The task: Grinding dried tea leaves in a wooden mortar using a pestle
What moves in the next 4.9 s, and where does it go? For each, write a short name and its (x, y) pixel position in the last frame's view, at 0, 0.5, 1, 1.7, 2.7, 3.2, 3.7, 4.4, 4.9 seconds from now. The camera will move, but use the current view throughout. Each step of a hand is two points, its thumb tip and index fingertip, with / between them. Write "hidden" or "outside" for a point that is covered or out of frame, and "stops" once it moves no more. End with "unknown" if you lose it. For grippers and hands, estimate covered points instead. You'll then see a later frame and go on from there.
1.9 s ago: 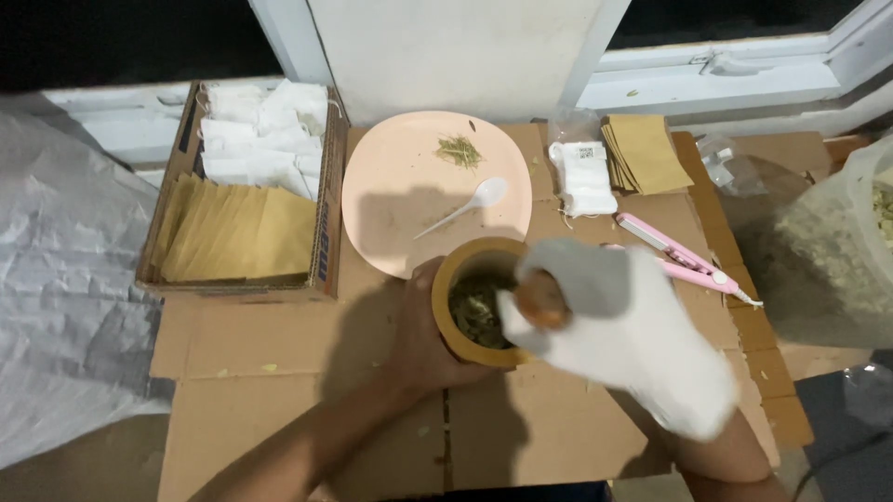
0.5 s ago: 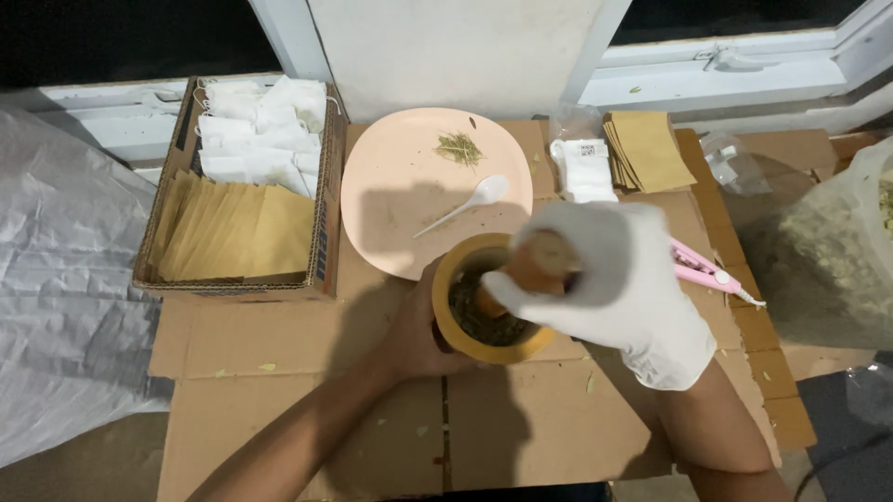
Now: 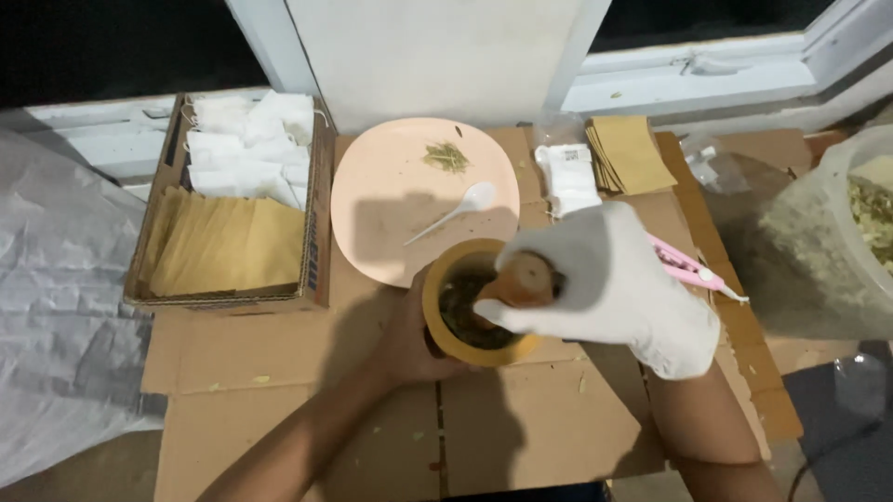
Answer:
wooden pestle: (516, 284) (561, 289) (498, 294) (516, 279) (495, 275) (493, 285) (487, 302) (499, 284) (512, 320)
right hand: (484, 310)/(511, 293) (554, 298)/(551, 275) (477, 328)/(484, 296) (477, 295)/(494, 268) (477, 299)/(508, 282) (476, 310)/(487, 285) (480, 327)/(461, 315) (475, 278)/(475, 307) (483, 352)/(532, 368)

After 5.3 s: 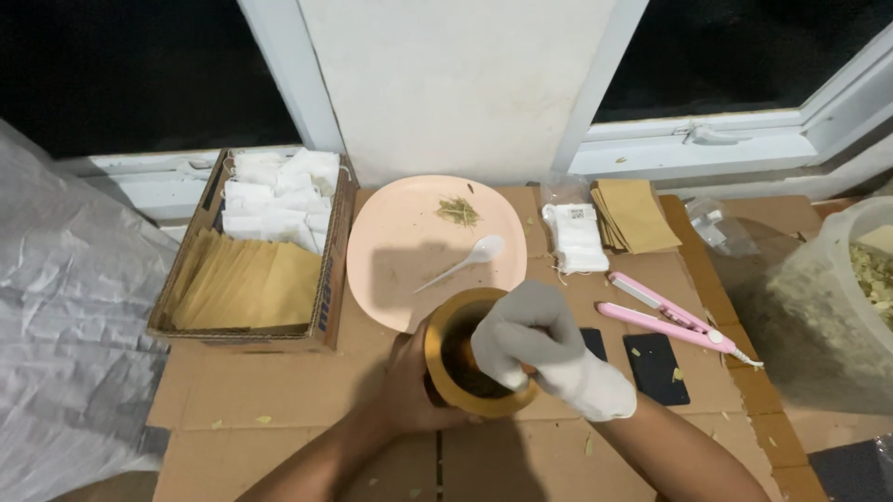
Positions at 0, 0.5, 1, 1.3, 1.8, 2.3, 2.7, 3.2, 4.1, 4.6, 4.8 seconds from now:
wooden pestle: (498, 354) (491, 360) (491, 365) (497, 355) (497, 354) (494, 361) (502, 356) (496, 366) (486, 372) (482, 376) (481, 369)
left hand: (481, 416)/(454, 311) (479, 413)/(449, 306) (482, 413)/(461, 304) (481, 416)/(456, 306) (463, 410)/(459, 306) (461, 412)/(458, 309) (464, 423)/(452, 311) (443, 413)/(456, 317) (438, 410)/(447, 316) (456, 440)/(448, 309) (459, 436)/(447, 311)
right hand: (489, 341)/(530, 376) (472, 344)/(521, 388) (454, 393)/(492, 406) (477, 345)/(523, 384) (489, 344)/(517, 395) (485, 365)/(512, 407) (504, 349)/(530, 382) (486, 347)/(520, 397) (495, 341)/(538, 388) (486, 334)/(529, 389) (486, 336)/(518, 389)

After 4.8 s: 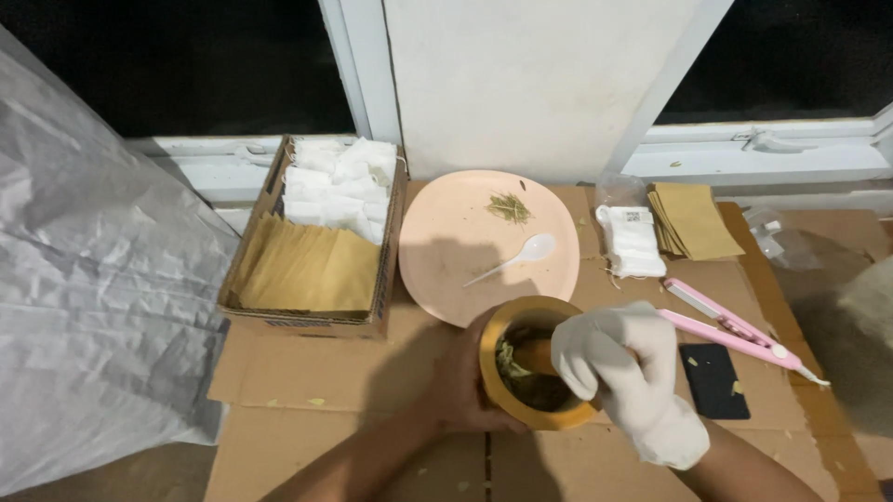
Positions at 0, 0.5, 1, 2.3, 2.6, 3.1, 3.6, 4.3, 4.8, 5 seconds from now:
wooden pestle: (562, 363) (559, 374) (564, 389) (566, 361) (570, 358) (566, 357) (573, 359) (556, 372) (576, 389) (581, 391)
left hand: (524, 429)/(510, 305) (526, 430)/(507, 304) (523, 430)/(503, 306) (541, 418)/(499, 308) (531, 429)/(502, 307) (526, 433)/(500, 307) (540, 431)/(515, 306) (525, 426)/(496, 285) (530, 434)/(503, 286) (542, 425)/(529, 310)
right hand: (571, 329)/(601, 386) (575, 343)/(591, 409) (557, 371)/(591, 435) (626, 309)/(594, 376) (598, 326)/(603, 389) (621, 333)/(599, 386) (639, 344)/(600, 383) (529, 361)/(528, 342) (547, 447)/(529, 376) (568, 445)/(555, 400)

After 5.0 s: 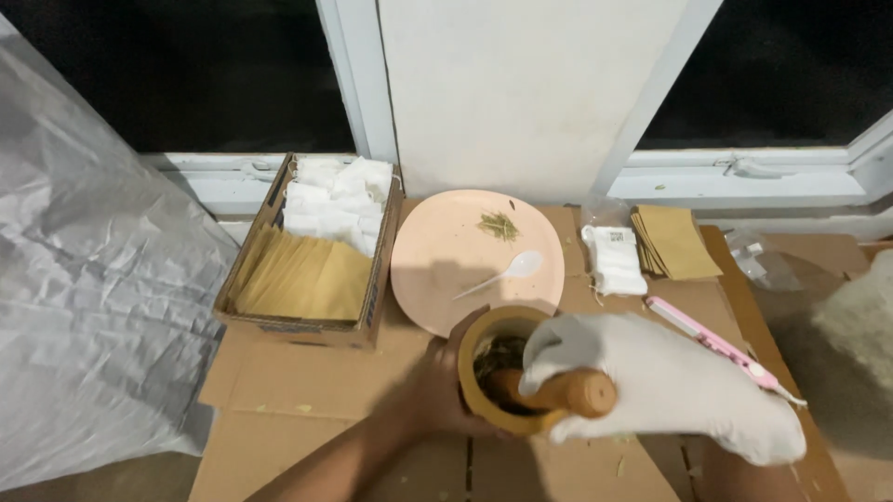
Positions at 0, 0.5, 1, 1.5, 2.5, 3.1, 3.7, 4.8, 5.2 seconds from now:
wooden pestle: (555, 390) (562, 370) (561, 365) (575, 373) (556, 365) (552, 387) (561, 366) (544, 390) (536, 380)
left hand: (524, 428)/(514, 317) (507, 433)/(485, 313) (502, 436)/(486, 310) (508, 429)/(494, 311) (506, 439)/(496, 317) (503, 438)/(496, 315) (507, 433)/(498, 320) (516, 426)/(534, 322) (508, 430)/(513, 323)
right hand: (541, 442)/(532, 400) (538, 384)/(543, 386) (539, 390)/(539, 368) (550, 397)/(543, 368) (532, 377)/(531, 374) (525, 407)/(523, 397) (534, 376)/(536, 378) (512, 406)/(513, 392) (502, 397)/(504, 392)

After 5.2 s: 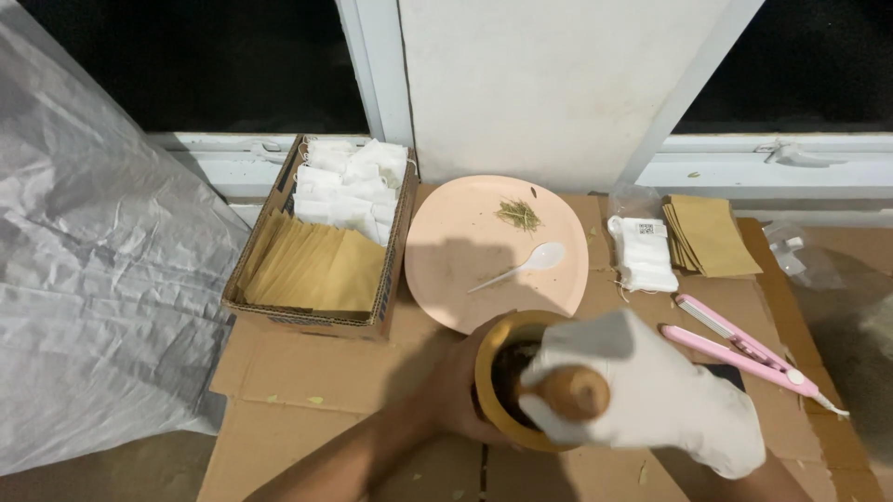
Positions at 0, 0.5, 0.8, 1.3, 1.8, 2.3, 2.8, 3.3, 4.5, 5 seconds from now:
wooden pestle: (562, 392) (579, 414) (578, 380) (563, 411) (557, 404) (558, 394) (557, 387) (564, 375) (575, 398) (579, 402)
left hand: (528, 440)/(536, 325) (519, 449)/(524, 322) (527, 451)/(536, 331) (523, 457)/(533, 327) (522, 460)/(530, 331) (518, 452)/(523, 331) (518, 458)/(527, 330) (519, 462)/(529, 330) (523, 455)/(520, 329) (525, 457)/(543, 331)
right hand: (524, 408)/(527, 403) (538, 429)/(544, 417) (548, 399)/(544, 373) (517, 433)/(531, 415) (616, 474)/(531, 420) (521, 419)/(522, 388) (519, 405)/(530, 386) (520, 376)/(544, 395) (554, 379)/(605, 441) (551, 391)/(593, 445)

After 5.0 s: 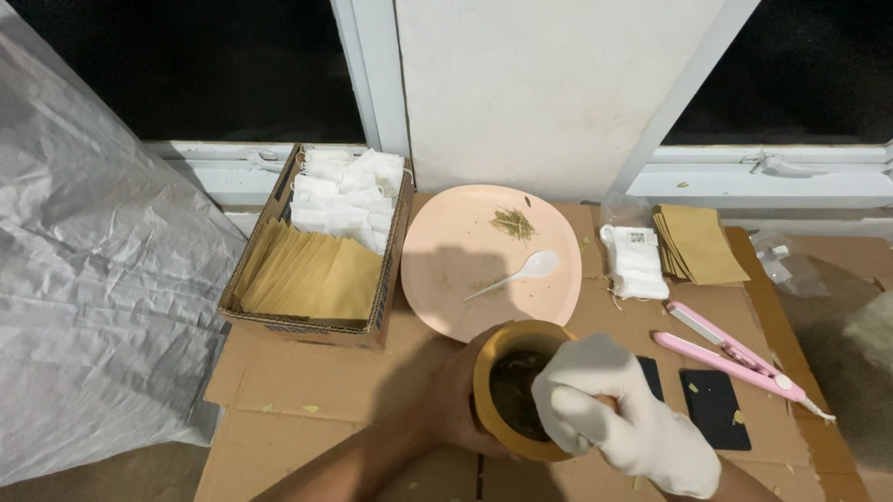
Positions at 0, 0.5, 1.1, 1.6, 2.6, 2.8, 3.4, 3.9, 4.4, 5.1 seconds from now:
wooden pestle: (575, 399) (578, 406) (565, 390) (570, 387) (563, 387) (565, 387) (562, 385) (555, 390) (551, 387) (563, 372)
left hand: (522, 456)/(539, 332) (522, 453)/(518, 327) (519, 447)/(517, 329) (522, 455)/(517, 327) (520, 456)/(511, 326) (531, 445)/(543, 335) (529, 450)/(537, 336) (528, 451)/(541, 335) (536, 441)/(547, 335) (540, 436)/(551, 328)
right hand: (548, 388)/(589, 441) (572, 431)/(602, 436) (558, 383)/(586, 434) (552, 373)/(583, 426) (554, 357)/(600, 422) (577, 377)/(623, 433) (574, 380)/(614, 438) (567, 395)/(598, 450) (573, 382)/(589, 437) (568, 370)/(596, 422)

